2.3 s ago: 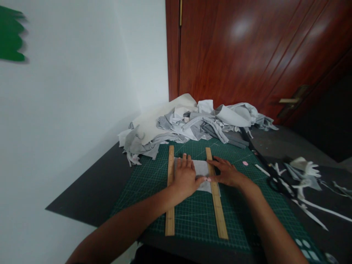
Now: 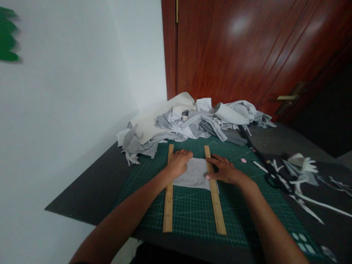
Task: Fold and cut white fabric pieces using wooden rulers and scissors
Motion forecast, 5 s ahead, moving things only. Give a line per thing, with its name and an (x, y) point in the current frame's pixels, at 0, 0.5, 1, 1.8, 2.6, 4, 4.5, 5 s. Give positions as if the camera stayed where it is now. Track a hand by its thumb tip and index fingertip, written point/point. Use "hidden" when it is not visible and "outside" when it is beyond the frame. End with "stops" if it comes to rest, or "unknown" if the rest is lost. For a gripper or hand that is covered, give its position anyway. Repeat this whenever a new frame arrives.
left hand: (182, 161)/(191, 161) (184, 162)/(192, 161) (186, 158)/(183, 148) (203, 176)/(192, 163) (207, 180)/(188, 160) (200, 175)/(188, 161) (202, 178)/(191, 161) (173, 169)/(182, 159)

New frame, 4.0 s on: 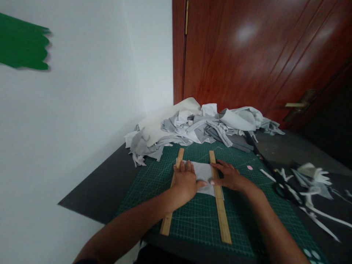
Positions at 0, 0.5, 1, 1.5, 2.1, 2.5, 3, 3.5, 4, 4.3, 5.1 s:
left hand: (205, 179)/(193, 165) (207, 183)/(196, 165) (178, 172)/(187, 163) (179, 176)/(185, 160) (176, 168)/(180, 162) (176, 167)/(178, 166) (176, 170)/(178, 165) (174, 168)/(177, 169) (177, 170)/(175, 169) (176, 174)/(175, 169) (181, 175)/(176, 169)

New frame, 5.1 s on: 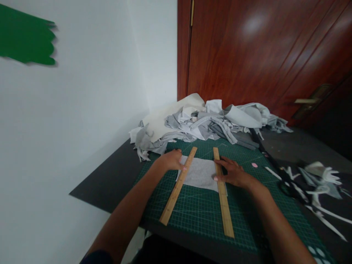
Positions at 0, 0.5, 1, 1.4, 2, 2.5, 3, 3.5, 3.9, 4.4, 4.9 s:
left hand: (184, 171)/(180, 164) (203, 164)/(199, 151) (216, 180)/(201, 161) (216, 178)/(196, 157) (208, 170)/(196, 154) (184, 179)/(187, 155) (185, 179)/(187, 154) (191, 172)/(190, 152) (207, 192)/(208, 166) (198, 180)/(202, 157) (186, 177)/(187, 153)

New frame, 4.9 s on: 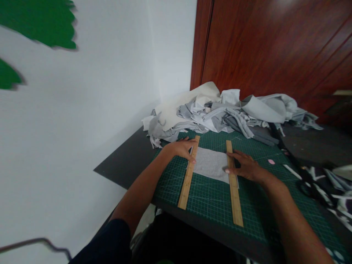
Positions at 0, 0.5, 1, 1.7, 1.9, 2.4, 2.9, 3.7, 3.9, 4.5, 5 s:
left hand: (196, 166)/(197, 143) (194, 166)/(198, 143) (194, 167)/(196, 140) (194, 166)/(197, 144) (194, 167)/(197, 144) (194, 166)/(196, 144) (220, 164)/(217, 149) (229, 173)/(226, 170) (233, 178)/(228, 165) (232, 184)/(230, 168) (232, 185)/(237, 167)

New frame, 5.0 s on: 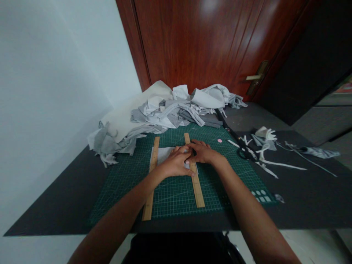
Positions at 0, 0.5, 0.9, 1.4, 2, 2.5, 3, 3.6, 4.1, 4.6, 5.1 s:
pink tailor's chalk: (219, 141) (219, 141) (219, 141) (219, 141) (219, 141) (209, 153) (196, 169) (198, 169) (197, 171) (196, 163) (197, 171)
right hand: (186, 164)/(185, 146) (191, 165)/(188, 144) (191, 165)/(189, 145) (192, 165)/(188, 144) (201, 146)/(200, 138) (216, 142)/(212, 141) (195, 172)/(192, 169) (199, 172)/(197, 170) (198, 173)/(196, 170) (196, 165)/(195, 163) (195, 172)/(196, 174)

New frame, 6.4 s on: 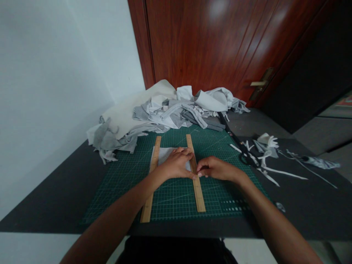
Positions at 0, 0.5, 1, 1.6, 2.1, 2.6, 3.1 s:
pink tailor's chalk: (200, 175) (200, 174) (200, 174) (196, 164) (196, 161) (195, 158) (195, 155)
right hand: (199, 175)/(198, 177) (199, 174)/(199, 176) (199, 174)/(198, 176) (196, 164)/(196, 167) (195, 159)/(193, 161) (195, 157)/(192, 160) (195, 154)/(192, 156)

